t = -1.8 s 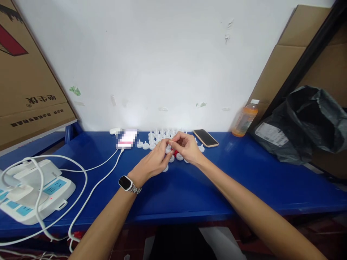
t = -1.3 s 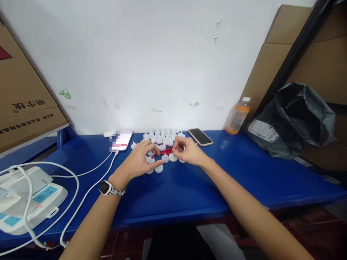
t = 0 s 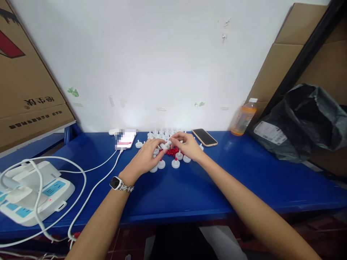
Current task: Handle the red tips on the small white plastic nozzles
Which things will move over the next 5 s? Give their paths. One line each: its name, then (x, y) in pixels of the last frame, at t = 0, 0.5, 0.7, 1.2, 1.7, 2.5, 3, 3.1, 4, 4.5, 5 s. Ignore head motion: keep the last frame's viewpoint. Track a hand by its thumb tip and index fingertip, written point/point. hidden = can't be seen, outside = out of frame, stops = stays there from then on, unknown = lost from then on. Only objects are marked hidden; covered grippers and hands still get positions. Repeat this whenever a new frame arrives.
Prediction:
white plastic nozzle: (165, 146) (163, 147) (164, 147) (164, 146) (167, 144) (167, 143) (169, 160) stops
small red tip: hidden hidden hidden (169, 143) (170, 140) (171, 137) (167, 155) stops
left hand: (166, 150)/(167, 144) (164, 151)/(165, 146) (164, 151)/(166, 146) (165, 150)/(166, 145) (167, 149)/(169, 143) (169, 150)/(168, 137) (164, 158)/(161, 159) (164, 155)/(161, 158) (167, 148)/(165, 139) (165, 149)/(166, 144) (165, 150)/(165, 144)
right hand: (171, 141)/(170, 143) (170, 153)/(173, 154) (170, 154)/(172, 153) (170, 143)/(171, 145) (170, 139)/(171, 141) (171, 138)/(176, 141) (168, 156)/(169, 156) (169, 151)/(169, 152) (168, 137)/(167, 139) (172, 144)/(171, 144) (170, 140)/(171, 141)

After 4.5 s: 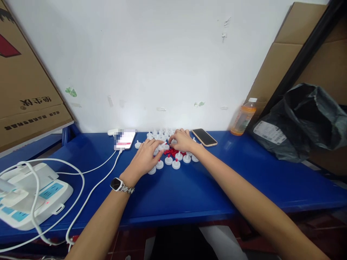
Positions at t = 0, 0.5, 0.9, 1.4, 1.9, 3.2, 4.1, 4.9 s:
white plastic nozzle: (164, 147) (164, 147) (164, 147) (165, 145) (169, 135) (172, 139) hidden hidden
right hand: (171, 145)/(170, 144) (169, 141)/(170, 141) (169, 141)/(170, 141) (167, 141)/(172, 141) (172, 133)/(173, 134) (175, 137)/(174, 138) (170, 155)/(170, 155) (169, 156)/(169, 156)

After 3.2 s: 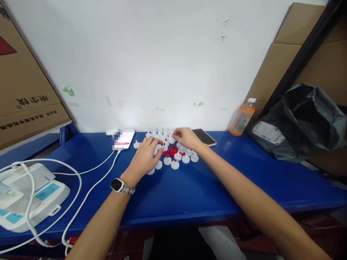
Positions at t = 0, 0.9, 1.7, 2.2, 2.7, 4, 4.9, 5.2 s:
white plastic nozzle: hidden (163, 147) (162, 147) (163, 145) (163, 144) (174, 143) hidden hidden
small red tip: hidden hidden (166, 153) (167, 140) (166, 139) hidden hidden hidden
left hand: (163, 148)/(164, 145) (164, 151)/(164, 145) (163, 151)/(163, 145) (166, 149)/(166, 141) (165, 148)/(166, 137) (168, 148)/(170, 147) (173, 145)/(173, 143) (169, 145)/(170, 142)
right hand: (174, 137)/(173, 138) (169, 155)/(169, 155) (168, 156)/(168, 156) (168, 140)/(168, 140) (168, 137)/(168, 139) (174, 139)/(174, 140) (173, 138)/(172, 138) (172, 157)/(174, 155)

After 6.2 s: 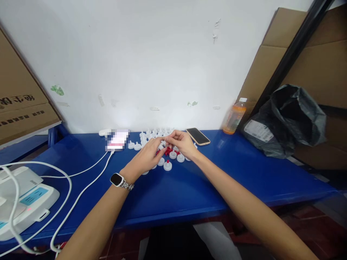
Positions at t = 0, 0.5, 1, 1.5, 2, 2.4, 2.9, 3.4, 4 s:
white plastic nozzle: (162, 145) (165, 143) (174, 142) (174, 143) (174, 143) hidden hidden hidden hidden
small red tip: hidden hidden hidden hidden hidden hidden hidden (170, 148) (167, 140)
left hand: (166, 149)/(168, 142) (169, 147)/(165, 129) (164, 146)/(165, 140) (165, 147)/(166, 145) (165, 148)/(166, 147) (167, 150)/(166, 151) (167, 149)/(167, 141) (165, 149)/(165, 144) (166, 147)/(166, 144)
right hand: (165, 139)/(169, 140) (166, 134)/(173, 138) (176, 139)/(176, 141) (173, 140)/(173, 141) (173, 140)/(173, 142) (174, 142)/(174, 142) (170, 139)/(170, 141) (172, 151)/(170, 150) (167, 139)/(169, 141)

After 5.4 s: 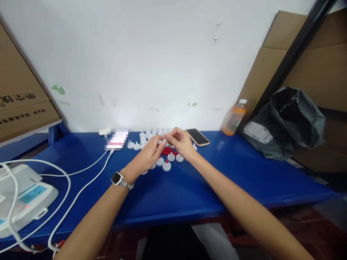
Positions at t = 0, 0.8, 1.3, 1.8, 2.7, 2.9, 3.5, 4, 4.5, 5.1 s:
white plastic nozzle: (162, 142) (141, 147) hidden hidden hidden hidden hidden hidden hidden hidden
white plastic nozzle: hidden hidden hidden (140, 139) (146, 140) (148, 139) (154, 139) (154, 139) (135, 141) hidden
small red tip: (165, 136) (139, 144) hidden hidden hidden hidden hidden hidden hidden hidden
small red tip: hidden hidden hidden hidden hidden (154, 152) (158, 137) (155, 136) hidden hidden
left hand: (165, 143)/(166, 142) (141, 146)/(140, 145) (141, 150)/(142, 149) (144, 144)/(143, 138) (149, 138)/(148, 143) (150, 138)/(149, 144) (154, 138)/(153, 145) (154, 136)/(155, 143) (140, 138)/(141, 140) (140, 144)/(141, 147)
right hand: (165, 135)/(170, 139) (163, 144)/(167, 148) (154, 140)/(154, 142) (143, 138)/(145, 140) (157, 159)/(158, 158) (157, 154)/(158, 156) (158, 136)/(161, 138) (156, 137)/(162, 140) (156, 132)/(161, 135) (145, 144)/(144, 144)

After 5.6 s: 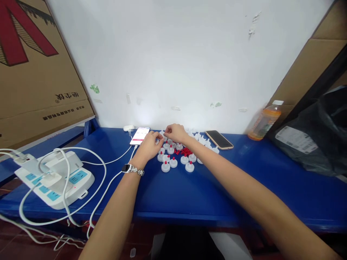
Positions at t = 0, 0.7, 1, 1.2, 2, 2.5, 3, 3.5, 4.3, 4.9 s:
white plastic nozzle: (162, 135) (171, 137) (174, 137) (175, 138) (179, 136) (181, 137) (183, 143) hidden hidden hidden
white plastic nozzle: hidden hidden hidden hidden hidden hidden hidden hidden (175, 138) (182, 139)
small red tip: hidden hidden hidden (180, 148) (181, 131) (182, 132) hidden hidden hidden hidden
small red tip: hidden hidden hidden hidden (189, 160) (189, 160) (189, 160) (187, 160) (184, 161) (194, 138)
left hand: (164, 139)/(163, 139) (175, 138)/(175, 137) (176, 138)/(176, 137) (176, 138)/(176, 137) (176, 132)/(180, 132) (179, 132)/(183, 136) (187, 141)/(187, 144) (187, 152)/(185, 153) (178, 139)/(178, 138) (180, 137)/(184, 136)
right hand: (165, 134)/(166, 135) (178, 152)/(180, 152) (179, 152)/(180, 153) (181, 148)/(181, 149) (183, 131)/(182, 133) (184, 132)/(186, 136) (199, 146)/(203, 145) (195, 153)/(197, 151) (181, 161)/(182, 159) (186, 139)/(187, 140)

